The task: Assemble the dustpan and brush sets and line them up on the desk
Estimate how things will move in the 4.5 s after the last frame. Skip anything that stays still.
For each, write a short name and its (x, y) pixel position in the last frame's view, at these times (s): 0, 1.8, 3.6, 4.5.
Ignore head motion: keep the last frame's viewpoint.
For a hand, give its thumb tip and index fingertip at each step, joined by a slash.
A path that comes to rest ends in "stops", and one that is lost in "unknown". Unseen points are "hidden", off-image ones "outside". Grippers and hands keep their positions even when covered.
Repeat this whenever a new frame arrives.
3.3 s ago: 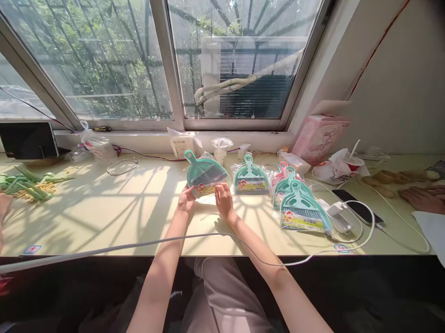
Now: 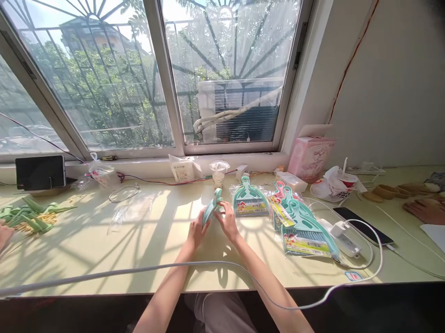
teal dustpan: (211, 206) (194, 212) (199, 212) (202, 213)
teal hand brush: (213, 206) (223, 239) (200, 214) (203, 215)
colourful label card: (282, 213) (282, 213) (282, 210) (206, 223)
left hand: (209, 216)/(207, 206) (186, 204)/(184, 205) (193, 213)/(191, 207) (195, 211)/(196, 208)
right hand: (214, 206)/(214, 208) (216, 223)/(221, 221) (268, 207)/(266, 199) (205, 221)/(199, 222)

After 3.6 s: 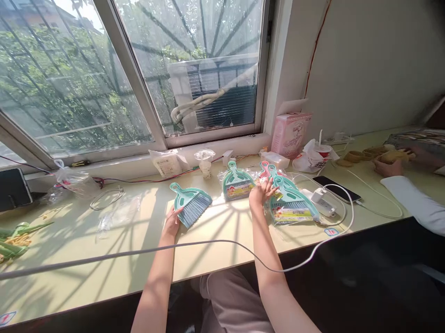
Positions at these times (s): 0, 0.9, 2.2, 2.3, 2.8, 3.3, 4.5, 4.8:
colourful label card: (268, 188) (197, 213) (192, 208) (192, 208) (189, 208) (193, 208) stops
right hand: (256, 187)/(253, 180) (197, 211)/(192, 213) (206, 195)/(212, 192) (206, 196)/(210, 195) (196, 211)/(191, 203) (205, 198)/(201, 198) (199, 203)/(198, 199) (196, 207)/(196, 204)

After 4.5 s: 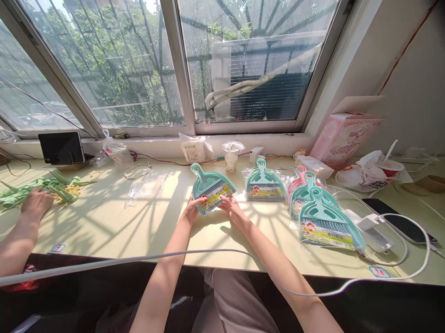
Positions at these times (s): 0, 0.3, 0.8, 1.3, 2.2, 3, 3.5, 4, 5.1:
teal dustpan: (210, 187) (209, 187) (212, 188) (213, 187) (219, 189) (220, 197) (220, 199) (217, 197) (216, 186)
teal hand brush: (211, 188) (210, 188) (213, 189) (214, 188) (220, 189) (220, 196) (220, 198) (216, 195) (217, 187)
colourful label card: (216, 198) (214, 197) (217, 198) (218, 198) (223, 196) (223, 199) (225, 199) (222, 202) (220, 197)
clear plastic bag: (144, 190) (144, 190) (144, 190) (144, 190) (144, 190) (185, 191) (188, 187) (202, 180) (214, 177)
left hand: (208, 197)/(204, 185) (207, 197)/(204, 186) (210, 198)/(206, 186) (210, 199)/(206, 186) (174, 193)/(169, 183) (203, 195)/(200, 198) (191, 195)/(195, 196) (199, 189)/(202, 189) (189, 190)/(177, 180)
right hand: (219, 196)/(219, 191) (216, 199)/(216, 196) (215, 198)/(217, 196) (216, 196)/(218, 194) (222, 194)/(224, 195) (224, 198)/(230, 197) (225, 201)/(229, 198) (220, 200)/(224, 199) (219, 196)/(223, 198)

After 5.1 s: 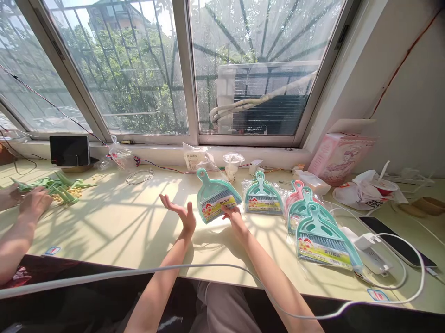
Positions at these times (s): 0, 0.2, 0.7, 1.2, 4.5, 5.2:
teal dustpan: (215, 196) (216, 194) (218, 192) (222, 194) (226, 196) (227, 192)
teal hand brush: (216, 197) (217, 195) (219, 194) (223, 195) (226, 196) (227, 193)
colourful label card: (219, 207) (219, 206) (222, 205) (227, 206) (227, 205) (228, 202)
clear plastic bag: (213, 187) (216, 187) (219, 188) (222, 193) (227, 199) (227, 197)
left hand: (189, 198)/(177, 188) (207, 197)/(206, 190) (212, 200)/(202, 191) (222, 210)/(206, 193) unknown
right hand: (218, 206)/(221, 208) (217, 205)/(220, 204) (221, 203)/(224, 205) (232, 196)/(232, 199) (233, 192)/(237, 200) (232, 198)/(237, 200)

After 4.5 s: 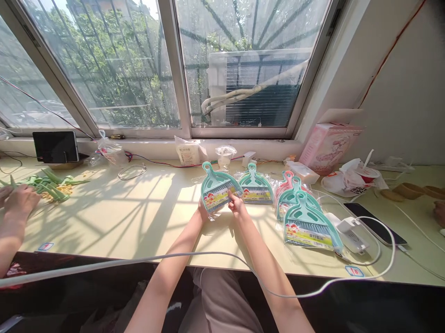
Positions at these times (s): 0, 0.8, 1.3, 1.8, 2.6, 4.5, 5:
colourful label card: (219, 197) (220, 194) (222, 194) (223, 193) (214, 187) (221, 189) (215, 189)
right hand: (224, 184)/(229, 192) (224, 190)/(229, 192) (223, 185)/(229, 193) (221, 193)/(227, 193) (222, 194)/(222, 197) unknown

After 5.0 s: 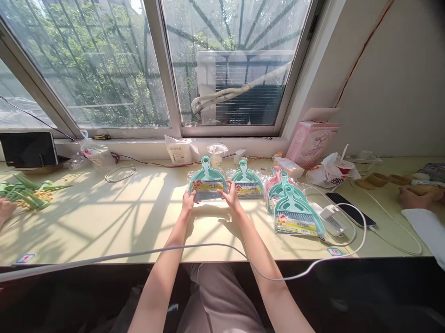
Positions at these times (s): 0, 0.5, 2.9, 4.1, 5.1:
teal dustpan: (207, 180) (243, 181) (244, 184) (204, 181) (194, 181)
teal hand brush: (207, 181) (243, 182) (244, 184) (205, 182) (196, 182)
colourful label card: (208, 187) (245, 190) (246, 193) (206, 190) (205, 192)
clear plastic bag: (207, 183) (244, 184) (243, 187) (205, 185) (135, 202)
left hand: (199, 187)/(196, 184) (233, 196)/(229, 192) (195, 195)/(197, 195) (196, 184)/(200, 187) (188, 185)/(191, 185)

